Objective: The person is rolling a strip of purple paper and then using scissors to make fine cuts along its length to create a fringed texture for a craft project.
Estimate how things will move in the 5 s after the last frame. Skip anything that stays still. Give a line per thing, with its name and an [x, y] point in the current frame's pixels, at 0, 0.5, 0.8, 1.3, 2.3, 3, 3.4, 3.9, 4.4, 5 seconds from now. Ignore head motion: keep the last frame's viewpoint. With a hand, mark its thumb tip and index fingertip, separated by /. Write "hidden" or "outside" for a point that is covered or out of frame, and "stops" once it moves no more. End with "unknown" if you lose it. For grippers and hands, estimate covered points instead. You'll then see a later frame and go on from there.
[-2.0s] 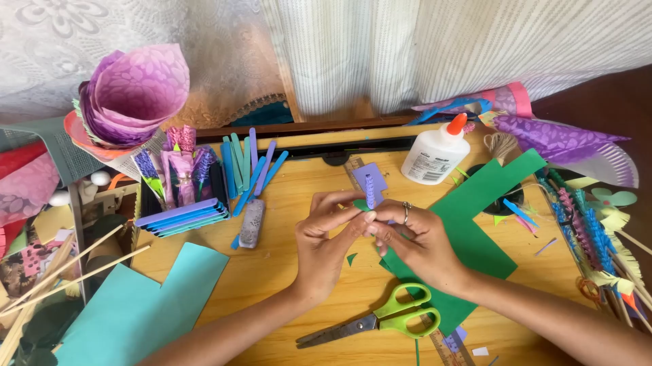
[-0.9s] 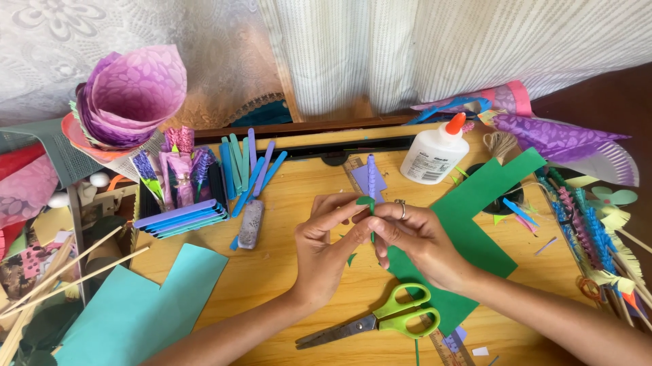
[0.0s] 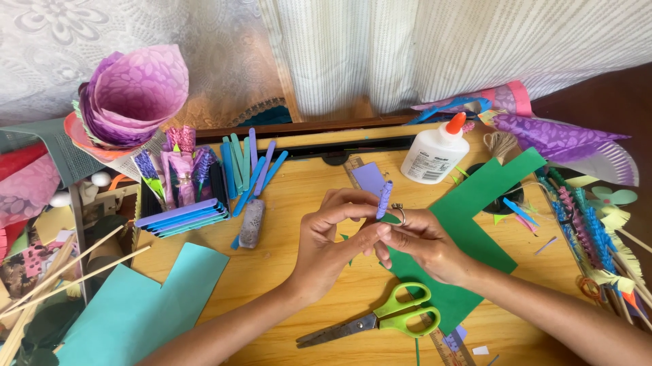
purple paper flower with green stem: [382, 211] [387, 218] [392, 280] [410, 306] [411, 324] [396, 254] [399, 228] [394, 229] [344, 177] [330, 156]
left hand: [383, 230]/[383, 218] [384, 235]/[384, 226] [382, 274]/[395, 260] [389, 292]/[401, 280] [401, 301]/[406, 288] [399, 262]/[393, 239] [391, 243]/[394, 238] [386, 241]/[394, 231] [347, 194]/[351, 186] [330, 172]/[342, 177]
right hand: [381, 233]/[367, 245] [386, 238]/[367, 242] [397, 231]/[376, 233] [394, 281]/[376, 263] [396, 276]/[378, 278] [396, 258]/[393, 251] [392, 245]/[387, 245] [386, 247]/[384, 244] [387, 224]/[372, 222] [389, 334]/[377, 322]

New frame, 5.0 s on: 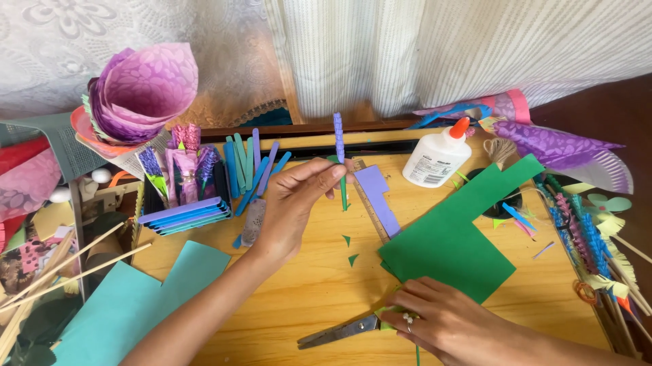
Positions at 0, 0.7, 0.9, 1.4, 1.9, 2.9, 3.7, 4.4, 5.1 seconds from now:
purple paper flower with green stem: [340, 155] [389, 211] [393, 222] [399, 225] [393, 222] [366, 190] [351, 174] [354, 177] [367, 189]
green-handled scissors: [379, 320] [379, 320] [379, 320] [379, 320] [379, 320] [383, 321] [391, 304] [404, 315] [403, 320]
left hand: [340, 171]/[352, 176] [380, 233]/[397, 235] [383, 239]/[400, 250] [389, 244]/[395, 246] [384, 236]/[373, 224] [362, 209]/[362, 223] [347, 188]/[361, 190] [351, 192]/[365, 192] [359, 207]/[382, 204]
right hand: [393, 332]/[381, 320] [417, 228]/[427, 220] [420, 232]/[416, 225] [431, 221]/[433, 203] [411, 226]/[409, 205] [394, 334]/[377, 306] [419, 302]/[435, 287] [420, 309]/[428, 303] [416, 315]/[411, 299]

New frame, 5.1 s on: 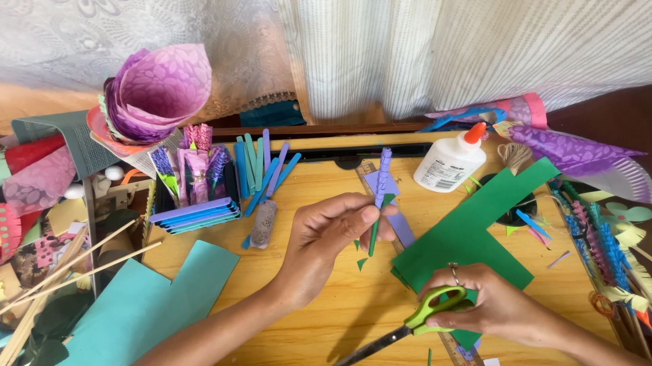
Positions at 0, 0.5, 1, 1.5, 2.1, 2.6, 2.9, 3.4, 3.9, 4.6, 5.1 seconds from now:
purple paper flower with green stem: [380, 195] [399, 205] [406, 220] [386, 241] [396, 213] [422, 250] [430, 253] [431, 257] stops
green-handled scissors: [412, 327] [433, 268] [421, 286] [415, 289] [509, 281] [522, 276] [515, 272] [512, 268] [510, 270] stops
left hand: [372, 214]/[395, 211] [386, 222]/[386, 240] [386, 242]/[386, 230] [370, 243]/[373, 241] [377, 234]/[394, 237] [403, 263]/[411, 265] [406, 266]/[407, 264] [409, 270]/[404, 265] [406, 269]/[404, 264] [409, 274]/[410, 266] [407, 272]/[414, 268]
right hand: [425, 323]/[420, 307] [484, 275]/[488, 245] [439, 286]/[414, 246] [400, 279]/[365, 277] [476, 273]/[448, 247] [487, 294]/[471, 258] [472, 272]/[462, 250] [474, 273]/[460, 257] [459, 285]/[456, 262] stops

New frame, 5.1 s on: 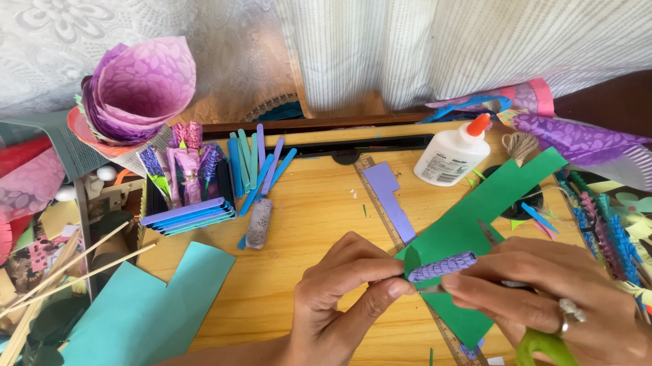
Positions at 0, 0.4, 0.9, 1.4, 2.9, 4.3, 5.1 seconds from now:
right hand: [464, 295]/[453, 276] [463, 295]/[459, 276] [470, 308]/[457, 278] [473, 297]/[460, 280] [456, 285]/[463, 278] [458, 303]/[454, 275] [458, 297]/[460, 274]

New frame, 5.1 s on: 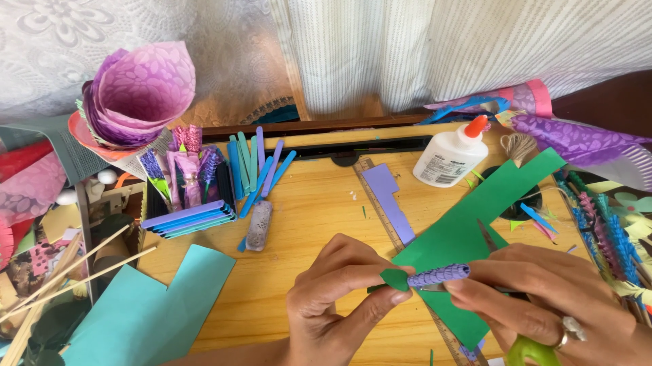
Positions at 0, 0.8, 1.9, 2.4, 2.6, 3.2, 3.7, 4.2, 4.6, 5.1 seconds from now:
purple paper flower with green stem: [425, 279] [421, 269] [411, 254] [409, 258] [409, 258] [411, 264] [410, 262] [412, 268] stops
green-handled scissors: [507, 295] [502, 292] [491, 275] [486, 271] [487, 270] [486, 275] [496, 284] [488, 278] [489, 286] [488, 290]
left hand: [410, 294]/[404, 275] [406, 285]/[403, 273] [398, 278]/[394, 260] [400, 283]/[393, 264] [401, 283]/[394, 264] [402, 284]/[398, 265] [399, 281]/[396, 265] stops
right hand: [457, 298]/[457, 276] [446, 286]/[444, 272] [450, 278]/[446, 262] [440, 271]/[439, 256] [439, 272]/[435, 258] [437, 276]/[434, 265] [445, 289]/[443, 269] [441, 285]/[439, 271] [435, 285]/[438, 267] [439, 291]/[433, 271]

